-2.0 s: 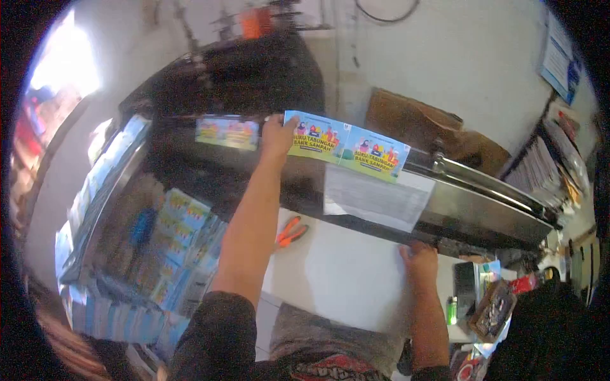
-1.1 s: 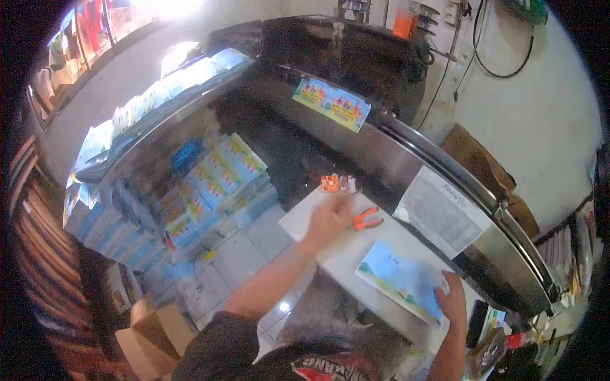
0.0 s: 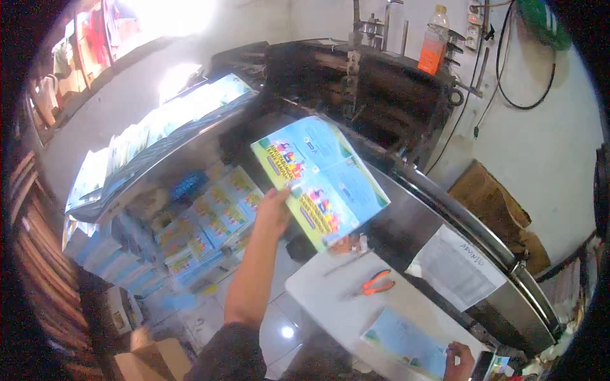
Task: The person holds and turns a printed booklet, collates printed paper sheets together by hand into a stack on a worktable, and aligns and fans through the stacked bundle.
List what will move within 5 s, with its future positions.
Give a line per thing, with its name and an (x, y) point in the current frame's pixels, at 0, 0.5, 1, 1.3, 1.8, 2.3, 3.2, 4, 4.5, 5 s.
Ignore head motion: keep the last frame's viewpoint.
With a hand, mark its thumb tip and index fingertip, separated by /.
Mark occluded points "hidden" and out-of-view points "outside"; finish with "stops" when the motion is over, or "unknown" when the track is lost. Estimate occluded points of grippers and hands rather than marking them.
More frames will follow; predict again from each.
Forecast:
unfolded blue and yellow booklet: (319, 181) (399, 363) outside outside outside (503, 228) (450, 217) (311, 93) hidden hidden
bundle of blue booklets: (154, 128) (154, 128) (154, 128) (154, 128) (154, 128) (154, 128) (154, 128) (154, 128) (138, 148) (151, 142)
loose pile of blue booklets: hidden hidden hidden hidden hidden hidden (202, 98) (202, 98) (191, 105) (190, 99)
left hand: (288, 188)/(290, 186) (332, 340)/(335, 333) (335, 327)/(333, 299) (340, 324)/(348, 324) (359, 338)/(364, 321) (433, 206)/(430, 183) (170, 235)/(170, 223) (103, 157)/(97, 159) (136, 141)/(121, 150) (130, 149)/(120, 155)
right hand: (451, 351)/(454, 344) outside/(485, 346) outside outside outside (519, 260)/(535, 247) (425, 238)/(436, 209) (208, 93)/(220, 84) (217, 103)/(221, 89) (207, 95)/(217, 85)

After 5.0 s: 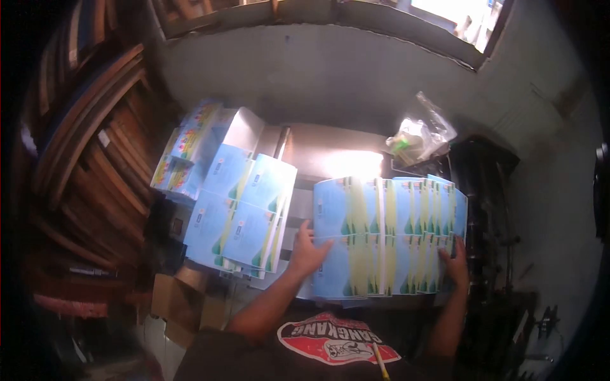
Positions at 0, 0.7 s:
left hand: (328, 238)/(306, 219) (354, 230)/(348, 219)
right hand: (443, 251)/(457, 235) (429, 259)/(444, 237)

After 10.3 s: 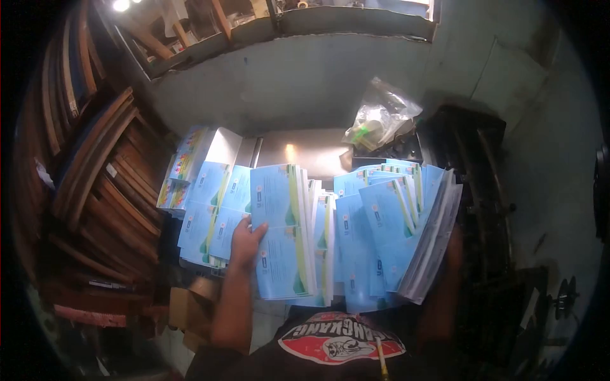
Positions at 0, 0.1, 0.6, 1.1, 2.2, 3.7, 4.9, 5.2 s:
bundle of blue booklets: (283, 229) (280, 230) (277, 225) (235, 200) (319, 236) (319, 240) (267, 257) (263, 267)
loose pile of blue booklets: (381, 238) (381, 237) (396, 227) stops
thin batch of blue booklets: (424, 238) (434, 246) (415, 242) (339, 234) (331, 239) hidden hidden hidden
left hand: (265, 225)/(262, 218) (263, 227)/(261, 220) (260, 220)/(260, 213) (226, 199)/(223, 187) (289, 234)/(297, 223) (291, 236)/(293, 226) (273, 270)/(265, 245) (261, 283)/(251, 259)
right hand: (449, 216)/(443, 217) (462, 215)/(447, 212) (431, 229)/(444, 206) (346, 250)/(344, 234) (348, 245)/(341, 232) (331, 237)/(338, 223) (319, 249)/(329, 202) (314, 251)/(312, 234)

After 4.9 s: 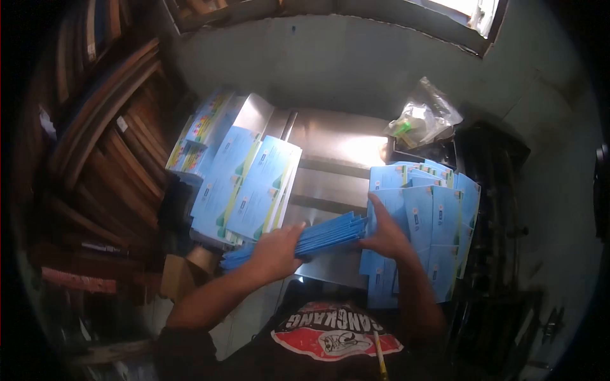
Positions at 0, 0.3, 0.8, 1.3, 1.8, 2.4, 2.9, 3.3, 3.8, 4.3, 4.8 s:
bundle of blue booklets: (300, 241) (292, 251) (299, 251) (302, 254) (297, 259) (291, 258) (301, 260) (308, 252) (304, 252) (303, 259) (302, 261)
left hand: (305, 256)/(299, 227) (289, 269)/(281, 241) (272, 286)/(238, 263) (274, 283)/(257, 268) (277, 283)/(259, 272) (270, 280)/(259, 272) (275, 280)/(266, 269) stops
right hand: (357, 239)/(373, 193) (349, 241)/(349, 223) (350, 237)/(343, 209) (347, 238)/(342, 215) (315, 223)/(312, 221) (312, 231)/(306, 231) (317, 245)/(302, 240) (328, 230)/(324, 223) (320, 235)/(313, 229) stops

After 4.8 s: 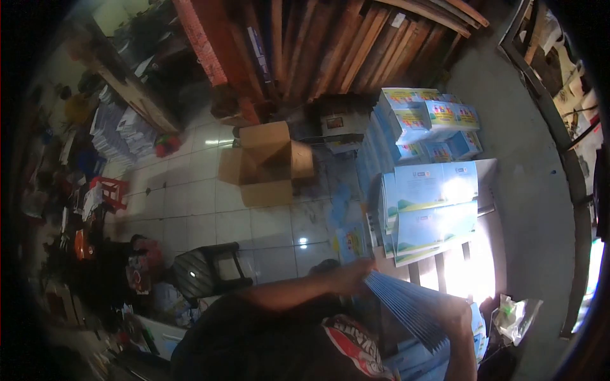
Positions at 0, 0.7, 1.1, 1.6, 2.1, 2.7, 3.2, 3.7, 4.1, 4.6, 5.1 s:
bundle of blue booklets: (407, 307) (405, 308) (408, 311) (405, 308) (419, 297) (412, 279) (426, 277) (431, 250) (434, 248) (433, 264) (426, 241)
folded blue printed booklet: hidden (396, 285) (406, 282) (407, 280) (493, 252) stops
blue booklet with green edge: (434, 185) (434, 185) (434, 185) (434, 185) (434, 185) (434, 185) (434, 185) (437, 189) (437, 189) (476, 229) (435, 255)
left hand: (373, 290)/(377, 276) (366, 294)/(380, 267) (372, 291)/(384, 266) (375, 285)/(385, 268) (378, 287)/(384, 276) (376, 279)/(380, 266) (386, 284)/(397, 265) (422, 191)/(416, 172) (425, 170)/(421, 159) (444, 223)/(442, 209) (424, 196)/(432, 167)
right hand: (433, 307)/(440, 305) (442, 313)/(447, 298) (443, 315)/(453, 304) (442, 312)/(445, 306) (513, 272)/(515, 264) (447, 296)/(451, 282) (465, 283)/(464, 273) (465, 245)/(462, 233) (441, 253)/(456, 256) (461, 266)/(462, 264) (438, 262)/(459, 265)

